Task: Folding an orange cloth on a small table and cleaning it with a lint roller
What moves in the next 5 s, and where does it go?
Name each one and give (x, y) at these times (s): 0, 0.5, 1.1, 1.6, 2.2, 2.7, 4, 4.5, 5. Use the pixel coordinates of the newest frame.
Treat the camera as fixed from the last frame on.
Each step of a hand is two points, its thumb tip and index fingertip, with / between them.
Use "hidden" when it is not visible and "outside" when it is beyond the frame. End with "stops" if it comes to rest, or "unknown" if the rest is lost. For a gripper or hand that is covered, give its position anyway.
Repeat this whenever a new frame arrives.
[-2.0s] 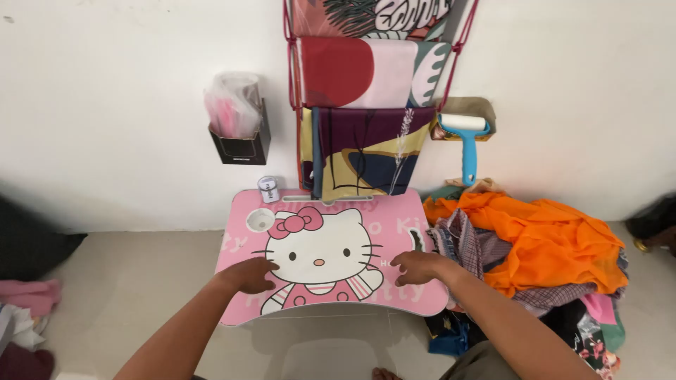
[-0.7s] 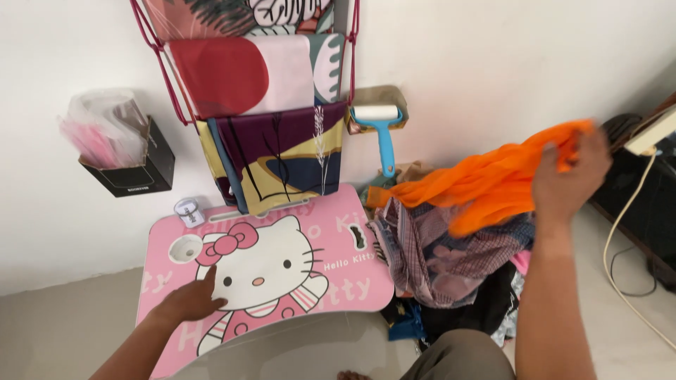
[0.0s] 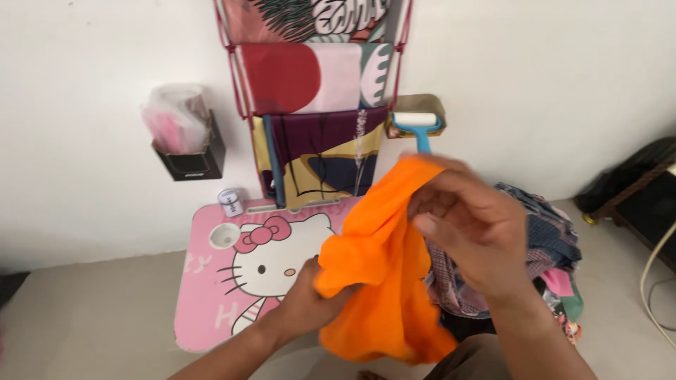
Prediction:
orange cloth: (382, 269) (296, 298) (322, 287) (300, 326) (311, 285) (309, 331) (314, 306) (314, 303) (314, 332)
left hand: (355, 280)/(348, 289) (287, 252)/(289, 253) (262, 286)/(264, 280) (294, 276)/(299, 278) (247, 262)/(245, 257) (295, 263)/(298, 286) (285, 277)/(285, 288) (284, 269)/(288, 284) (310, 285)/(312, 274)
right hand: (419, 217)/(415, 179) (332, 231)/(345, 216) (367, 190)/(363, 195) (304, 288)/(298, 231) (370, 209)/(365, 220) (305, 277)/(299, 268) (332, 223)/(319, 222) (354, 215)/(342, 205) (304, 267)/(313, 268)

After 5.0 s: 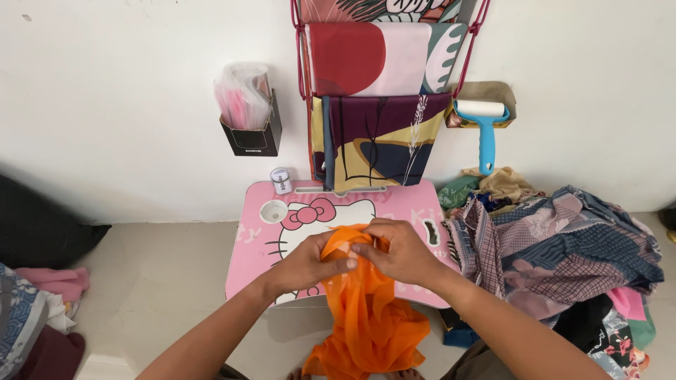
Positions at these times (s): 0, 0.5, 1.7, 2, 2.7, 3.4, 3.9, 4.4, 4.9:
orange cloth: (364, 311) (373, 284) (359, 297) (382, 266) (345, 304) (371, 253) (388, 254) (346, 300) (351, 303)
left hand: (358, 266)/(360, 257) (338, 264)/(339, 279) (347, 269)/(326, 282) (339, 280)/(329, 263) (348, 266)/(348, 241) (314, 224)/(306, 237) (296, 230)/(299, 227) (285, 213)/(303, 196) (341, 239)/(346, 224)
right hand: (352, 249)/(361, 251) (409, 201)/(412, 215) (377, 247)/(376, 249) (496, 172)/(502, 182) (344, 268)/(344, 265) (467, 164)/(467, 171) (472, 190)/(466, 187) (350, 274)/(348, 267) (358, 250)/(352, 243)

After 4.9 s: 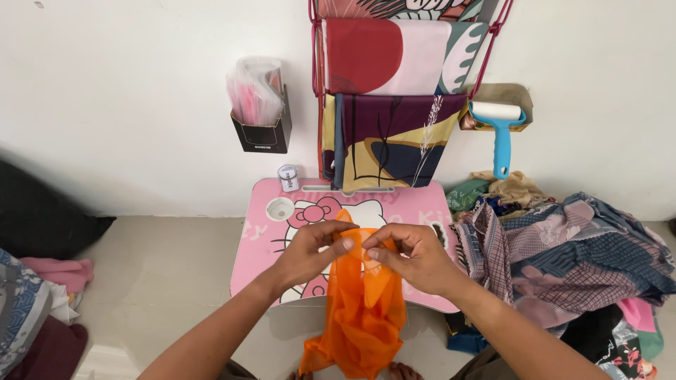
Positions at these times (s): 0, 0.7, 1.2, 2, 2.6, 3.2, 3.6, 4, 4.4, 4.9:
orange cloth: (361, 306) (362, 302) (356, 312) (361, 310) (363, 319) (362, 313) (363, 316) (362, 316) (363, 324) (364, 325)
left hand: (352, 241)/(358, 225) (349, 235)/(359, 225) (349, 231)/(353, 235) (349, 244)/(365, 241) (371, 266)/(373, 259) (354, 260)/(350, 259) (352, 274)/(346, 274) (360, 272)/(347, 275) (365, 277)/(353, 285) (354, 268)/(365, 277)
right hand: (370, 253)/(364, 245) (383, 224)/(383, 216) (356, 247)/(358, 233) (372, 237)/(373, 230) (381, 259)/(381, 248) (385, 235)/(381, 209) (369, 246)/(363, 224) (382, 250)/(378, 247) (370, 263)/(369, 258) (369, 259)/(366, 250)

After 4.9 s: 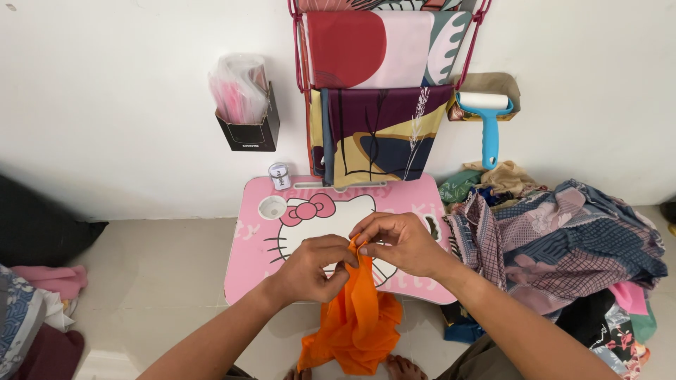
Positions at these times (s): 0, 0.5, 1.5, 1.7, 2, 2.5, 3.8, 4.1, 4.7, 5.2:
orange cloth: (355, 319) (358, 301) (362, 276) (357, 298) (350, 304) (352, 311) (377, 323) (368, 318) (354, 317) (354, 314)
left hand: (344, 263)/(354, 271) (346, 266)/(357, 266) (270, 242)/(276, 230) (353, 250)/(349, 203) (375, 249)/(376, 234) (377, 254)/(375, 254) (401, 281)/(395, 267) (384, 261)/(378, 258) (374, 247)/(368, 244) (368, 254)/(364, 254)
right hand: (358, 253)/(356, 244) (389, 226)/(395, 215) (434, 195)/(439, 182) (382, 232)/(381, 223) (370, 238)/(367, 231) (380, 232)/(370, 233) (404, 244)/(407, 237) (389, 249)/(384, 223) (381, 237)/(374, 211) (386, 229)/(379, 208)

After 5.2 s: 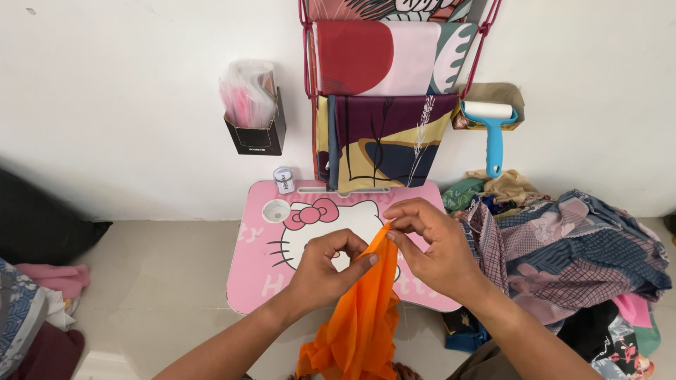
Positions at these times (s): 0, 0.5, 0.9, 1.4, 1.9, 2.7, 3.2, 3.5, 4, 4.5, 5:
orange cloth: (359, 317) (358, 318) (367, 313) (383, 314) (394, 309) (399, 282) (374, 267) (369, 273) (351, 295) (365, 268) (358, 285)
left hand: (373, 257)/(369, 257) (367, 249)/(372, 248) (366, 260)/(376, 263) (378, 271)/(388, 269) (404, 286)/(400, 278) (360, 255)/(357, 270) (324, 226)/(321, 241) (328, 233)/(327, 250) (351, 237)/(340, 248) (349, 211)/(334, 226) (366, 251)/(355, 250)
right hand: (391, 232)/(385, 212) (396, 229)/(388, 242) (413, 223)/(392, 229) (420, 220)/(398, 226) (437, 213)/(419, 222) (492, 185)/(492, 190) (491, 191)/(471, 195) (446, 194)/(431, 193) (364, 235)/(361, 235) (387, 182)/(372, 189) (372, 212)/(375, 214)

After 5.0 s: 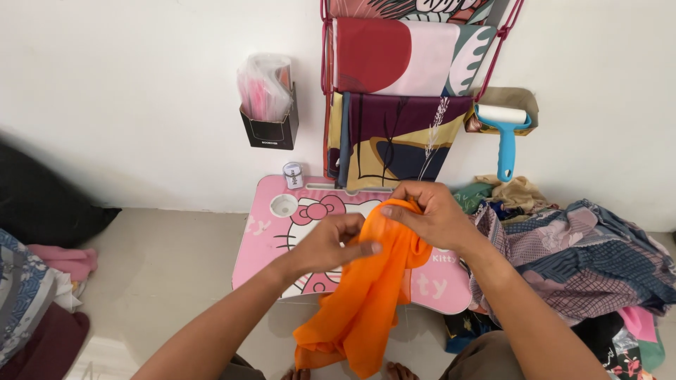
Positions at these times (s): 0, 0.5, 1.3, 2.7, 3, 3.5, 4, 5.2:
orange cloth: (368, 283) (388, 267) (386, 249) (374, 278) (387, 269) (377, 266) (379, 276) (390, 248)
left hand: (377, 250)/(366, 248) (377, 274)/(361, 284) (327, 217)/(315, 222) (359, 263)/(356, 266) (368, 264)/(362, 265) (343, 246)/(338, 258) (351, 263)/(334, 262) (327, 217)/(323, 228)
right hand: (385, 210)/(387, 213) (419, 179)/(422, 182) (465, 186)/(465, 191) (400, 228)/(392, 207) (418, 220)/(416, 200) (414, 217)/(418, 201) (426, 239)/(444, 244) (461, 181)/(478, 191)

